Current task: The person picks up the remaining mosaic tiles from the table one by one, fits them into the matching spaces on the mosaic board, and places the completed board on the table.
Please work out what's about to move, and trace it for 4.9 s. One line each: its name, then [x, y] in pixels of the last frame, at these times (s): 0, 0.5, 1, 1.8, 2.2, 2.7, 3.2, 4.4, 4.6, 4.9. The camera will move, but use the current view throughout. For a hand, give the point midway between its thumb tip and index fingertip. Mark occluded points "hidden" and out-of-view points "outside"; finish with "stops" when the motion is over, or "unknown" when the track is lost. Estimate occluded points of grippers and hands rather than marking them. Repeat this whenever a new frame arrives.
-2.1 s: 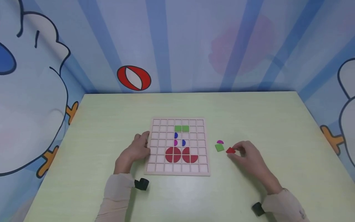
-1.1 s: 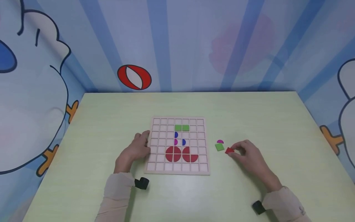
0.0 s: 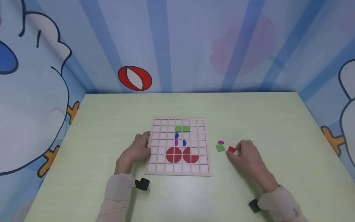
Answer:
red quarter-circle tile: [232, 150] [232, 149] [234, 150] [232, 149] [231, 149] [232, 148] [232, 148] [227, 147] [226, 144] [222, 143]
right hand: [228, 149] [228, 148] [230, 149] [229, 147] [231, 147] [228, 149] [229, 149] [225, 146] [224, 145] [219, 143]

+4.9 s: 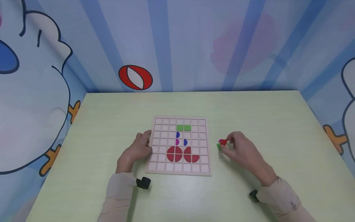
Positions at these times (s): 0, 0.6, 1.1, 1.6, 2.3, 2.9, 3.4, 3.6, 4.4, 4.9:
red quarter-circle tile: [223, 142] [211, 145] [204, 148] [199, 150] [196, 151] stops
right hand: [220, 142] [209, 145] [202, 147] [198, 149] [194, 148] [193, 148] [193, 147] [194, 146] [206, 140] [219, 139]

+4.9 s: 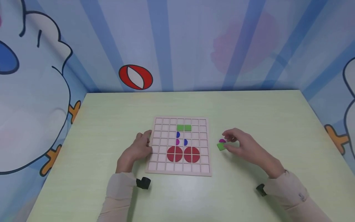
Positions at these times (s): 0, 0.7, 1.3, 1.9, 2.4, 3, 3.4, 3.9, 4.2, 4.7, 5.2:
magenta semicircle tile: [222, 141] [222, 141] [222, 141] [222, 142] [222, 140] [212, 133] [204, 130] [191, 133] [189, 135] stops
right hand: [220, 139] [219, 137] [218, 139] [219, 140] [220, 138] [210, 131] [203, 128] [191, 131] [189, 133] stops

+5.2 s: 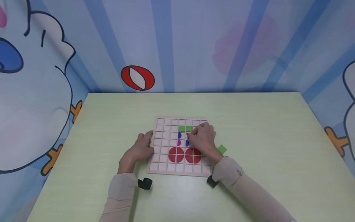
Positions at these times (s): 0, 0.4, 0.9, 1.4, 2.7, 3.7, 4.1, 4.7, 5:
right hand: [189, 133] [188, 134] [188, 134] [187, 135] [199, 135] [218, 142] [220, 146] stops

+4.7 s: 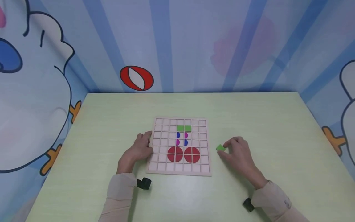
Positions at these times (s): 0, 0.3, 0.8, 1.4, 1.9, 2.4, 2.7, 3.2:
green square tile: [220, 149] [220, 148] [219, 142] [208, 134] [201, 128] [196, 128] stops
right hand: [219, 147] [219, 147] [217, 141] [207, 133] [199, 128] [194, 127] stops

